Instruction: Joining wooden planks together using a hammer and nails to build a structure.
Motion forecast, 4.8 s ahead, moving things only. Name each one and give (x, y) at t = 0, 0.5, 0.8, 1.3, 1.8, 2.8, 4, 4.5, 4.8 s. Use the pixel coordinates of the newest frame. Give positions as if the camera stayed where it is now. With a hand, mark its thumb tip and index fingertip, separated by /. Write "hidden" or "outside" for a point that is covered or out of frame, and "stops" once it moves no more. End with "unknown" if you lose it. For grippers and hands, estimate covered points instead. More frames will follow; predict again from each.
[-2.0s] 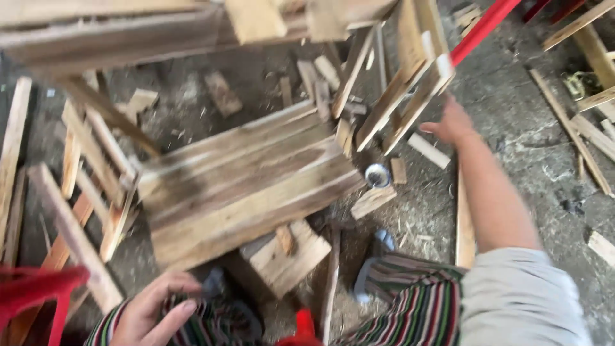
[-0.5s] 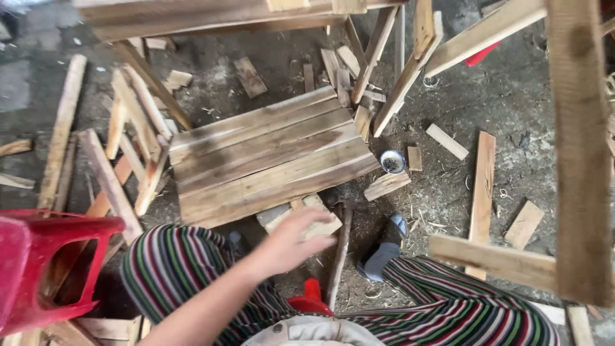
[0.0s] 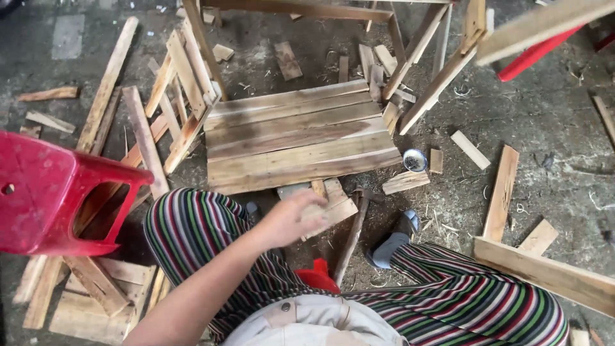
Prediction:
wooden leg frame with two crossbars: hidden (426, 150) (364, 140) (353, 143) (334, 145) (330, 104) (334, 108) (320, 129) (329, 136)
left hand: (326, 222)/(328, 204) (223, 79)/(250, 91) (197, 75)/(188, 65) (176, 68)/(156, 49) (211, 59)/(205, 51) (248, 50)/(242, 45) (261, 51)/(256, 53) (264, 75)/(251, 62) (351, 84)/(346, 74)

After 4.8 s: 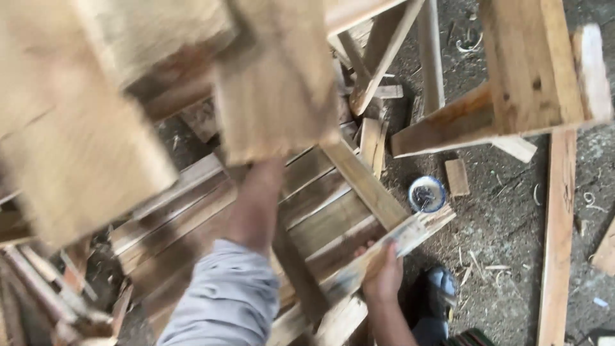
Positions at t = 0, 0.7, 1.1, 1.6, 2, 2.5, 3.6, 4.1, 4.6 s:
wooden leg frame with two crossbars: (288, 248) (290, 224) (318, 228) (333, 226) (309, 221) (270, 229) outside outside outside
left hand: (295, 119)/(284, 100) (317, 113)/(312, 90) (318, 113)/(312, 91) (322, 112)/(320, 97) (313, 108)/(295, 104) (186, 241)/(167, 240) outside outside outside/(267, 332)
right hand: (391, 242)/(389, 237) (389, 238)/(385, 231) (399, 237)/(395, 233) (413, 235)/(409, 239) (408, 233)/(405, 228) (402, 242)/(433, 240) outside outside outside

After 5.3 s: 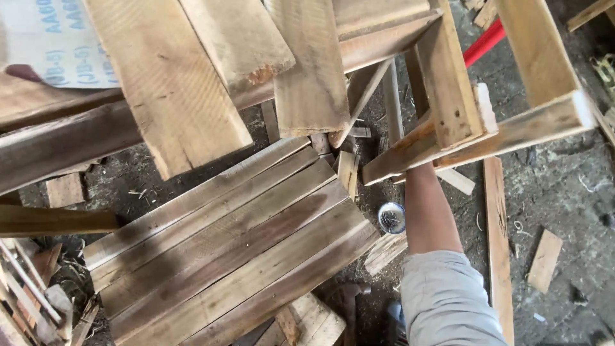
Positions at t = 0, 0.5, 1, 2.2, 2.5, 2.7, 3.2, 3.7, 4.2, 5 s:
wooden leg frame with two crossbars: (509, 120) (484, 111) (389, 226) stops
long wooden plank: (309, 58) (309, 58) (309, 58) (309, 58) outside outside outside (482, 174) (302, 283) (284, 324)
left hand: (278, 274)/(276, 260) (266, 284)/(264, 270) outside outside outside outside outside outside outside outside
right hand: (419, 110)/(445, 116) (450, 134)/(435, 145) (489, 278)/(488, 278) (270, 232)/(252, 191) (342, 143)/(325, 129) (365, 140)/(350, 125) (375, 212)/(383, 168) (510, 254)/(490, 227) (418, 252)/(407, 235) (398, 260)/(399, 250)

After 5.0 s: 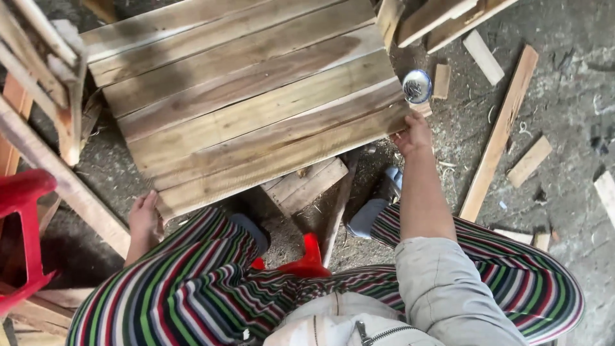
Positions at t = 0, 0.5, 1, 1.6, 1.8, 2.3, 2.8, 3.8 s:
left hand: (152, 193)/(152, 194) (155, 191)/(155, 192) (151, 191)/(151, 194) (155, 193)/(151, 195) (155, 194)/(151, 195) (156, 196)/(151, 196) (159, 194)/(155, 191) (163, 201)/(155, 208)
right hand: (407, 118)/(411, 109) (406, 118)/(411, 113) (406, 115)/(412, 106) (403, 108)/(407, 95) stops

